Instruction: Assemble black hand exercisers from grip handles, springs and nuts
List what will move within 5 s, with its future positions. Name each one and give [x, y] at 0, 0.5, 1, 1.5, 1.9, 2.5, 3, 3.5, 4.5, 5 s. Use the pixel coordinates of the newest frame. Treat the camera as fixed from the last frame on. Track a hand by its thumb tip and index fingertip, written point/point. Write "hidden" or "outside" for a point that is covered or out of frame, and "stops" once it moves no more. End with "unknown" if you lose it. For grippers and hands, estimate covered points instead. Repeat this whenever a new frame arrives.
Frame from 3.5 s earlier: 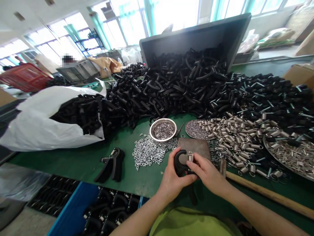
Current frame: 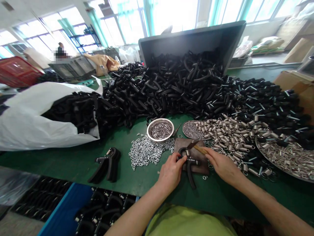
black hand exerciser: [188, 163] [186, 164] [183, 157] [190, 159] [188, 160] [188, 160] [188, 161] [191, 160] stops
wooden-handled hammer: [206, 153] [204, 167] [246, 193] [242, 190] [242, 190] [242, 190] [242, 190] [242, 190] [242, 190] [239, 165]
left hand: [180, 166]/[187, 158] [178, 166]/[179, 163] [185, 161]/[185, 156] [192, 164]/[191, 155] [188, 133]/[188, 132] [190, 132]/[190, 131] [181, 148]/[179, 149] [190, 157]/[190, 156] [191, 158]/[190, 157] [182, 167]/[190, 157]
right hand: [207, 155]/[202, 151] [205, 170]/[198, 159] [252, 202]/[241, 188] [197, 135]/[194, 133] [195, 128]/[193, 129] [193, 146]/[193, 147] [192, 147]/[191, 148] [191, 148]/[192, 148] [220, 169]/[218, 168] [247, 173]/[238, 162]

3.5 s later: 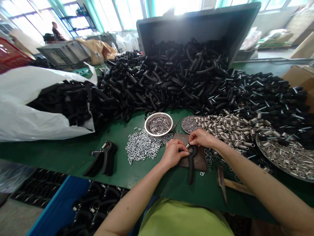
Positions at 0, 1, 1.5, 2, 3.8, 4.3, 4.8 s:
black hand exerciser: [189, 156] [190, 156] [190, 156] [190, 155] [102, 154] [97, 156] [97, 156]
wooden-handled hammer: [239, 187] [239, 187] [240, 163] [224, 147] [229, 185] stops
left hand: [189, 153]/[188, 153] [189, 155]/[188, 153] [180, 163]/[188, 153] [181, 163]/[188, 153] [95, 154]/[93, 156] [156, 109]/[157, 108] [165, 98]/[167, 98]
right hand: [190, 144]/[190, 144] [219, 167]/[217, 165] [247, 172]/[238, 161] [221, 153]/[215, 138] unknown

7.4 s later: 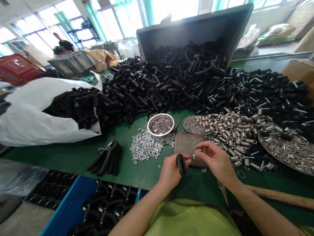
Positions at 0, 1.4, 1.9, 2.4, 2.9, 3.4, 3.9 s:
black straight grip handle: [181, 164] [174, 162] [186, 165] [191, 162] [180, 162] [184, 164] [181, 162]
steel coil spring: [198, 152] [174, 146] [185, 145] [181, 144] [178, 143] [177, 144] [173, 143]
adjustment screw with black knob: hidden hidden hidden hidden [259, 104] [192, 151] [186, 151]
left hand: [192, 161]/[191, 160] [177, 150]/[181, 157] [184, 147]/[192, 159] [201, 160]/[198, 166] [179, 144]/[183, 152] [180, 147]/[183, 151] [178, 148]/[179, 149]
right hand: [195, 153]/[196, 149] [181, 130]/[180, 132] [188, 151]/[186, 152] [196, 156]/[193, 160] [259, 103]/[257, 101] [196, 154]/[190, 152] [188, 153]/[185, 147]

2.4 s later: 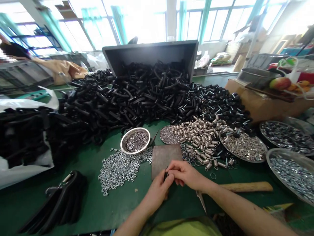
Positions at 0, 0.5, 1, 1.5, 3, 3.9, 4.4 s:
black straight grip handle: [166, 177] [156, 180] [159, 182] [155, 181] [162, 172] [162, 170] [162, 172]
steel coil spring: [155, 160] [152, 159] [150, 161] [145, 161] hidden hidden hidden
adjustment screw with black knob: hidden [214, 112] [164, 166] [158, 167] hidden [165, 171] [164, 169]
left hand: [174, 174]/[173, 179] [153, 160]/[159, 168] [154, 164]/[157, 168] [150, 166]/[152, 167] [169, 179]/[160, 162] [168, 178]/[161, 163] [166, 176]/[159, 165]
right hand: [169, 170]/[167, 175] [214, 112]/[213, 110] [168, 169]/[162, 168] [160, 170]/[158, 163] [131, 146]/[129, 146] [163, 158]/[157, 157] [160, 170]/[153, 168]

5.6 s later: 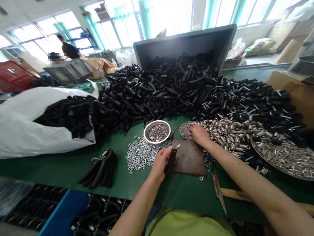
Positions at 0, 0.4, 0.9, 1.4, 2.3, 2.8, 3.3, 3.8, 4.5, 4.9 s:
wooden-handled hammer: [237, 195] [237, 195] [237, 195] [237, 195] [223, 167] [205, 162] [232, 193] [211, 182] stops
black straight grip handle: [170, 162] [173, 165] [177, 166] [182, 161] [184, 165] [184, 164] [180, 160] [199, 170] [199, 169] [190, 175]
black hooked grip handle: hidden hidden hidden hidden hidden hidden hidden hidden [150, 117] [170, 160]
steel coil spring: [178, 147] [177, 147] [181, 147] [184, 151] [190, 157] [189, 157] [187, 151] [195, 148] [194, 152] [186, 147]
adjustment screw with black knob: [182, 156] [177, 152] [181, 152] [186, 161] [187, 168] [186, 167] [185, 160] hidden hidden [189, 158]
left hand: [171, 147]/[173, 151] [166, 146]/[175, 152] [172, 147]/[179, 154] [191, 169]/[185, 158] [191, 175]/[183, 159] [190, 174]/[183, 159] [189, 165]/[178, 155] [172, 141]/[172, 136] [151, 113]/[150, 110] [182, 167]/[177, 155]
right hand: [191, 133]/[191, 135] [189, 135]/[189, 137] [184, 155]/[187, 157] [188, 160]/[190, 160] [230, 174]/[222, 164] [210, 165]/[203, 158] [242, 203]/[233, 188] [195, 154]/[193, 155] [196, 157]/[191, 158] [189, 154]/[186, 156]

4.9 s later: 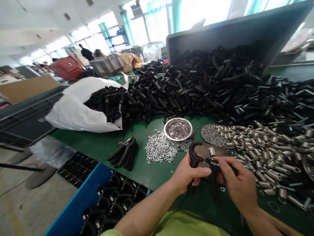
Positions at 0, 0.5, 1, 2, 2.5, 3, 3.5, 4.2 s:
black straight grip handle: [214, 184] [214, 192] [217, 182] [208, 182] [207, 180] stops
black hooked grip handle: [193, 161] [198, 164] [199, 170] [198, 160] [194, 167] [194, 167] [194, 167] [200, 159]
steel coil spring: [212, 152] [210, 157] [210, 161] [205, 157] stops
adjustment screw with black knob: [216, 165] [213, 170] hidden hidden [214, 168] stops
left hand: [212, 173]/[203, 159] [220, 179]/[210, 162] [216, 184]/[202, 149] [208, 165]/[204, 149] [177, 130]/[177, 130] [177, 125]/[177, 125] [185, 145]/[184, 148] [206, 163]/[202, 162]
right hand: [220, 161]/[214, 162] [219, 170]/[212, 168] [208, 165]/[204, 168] [206, 158]/[212, 162] [178, 134]/[178, 129] [179, 135]/[179, 131] [177, 134]/[177, 130] [206, 144]/[205, 146]

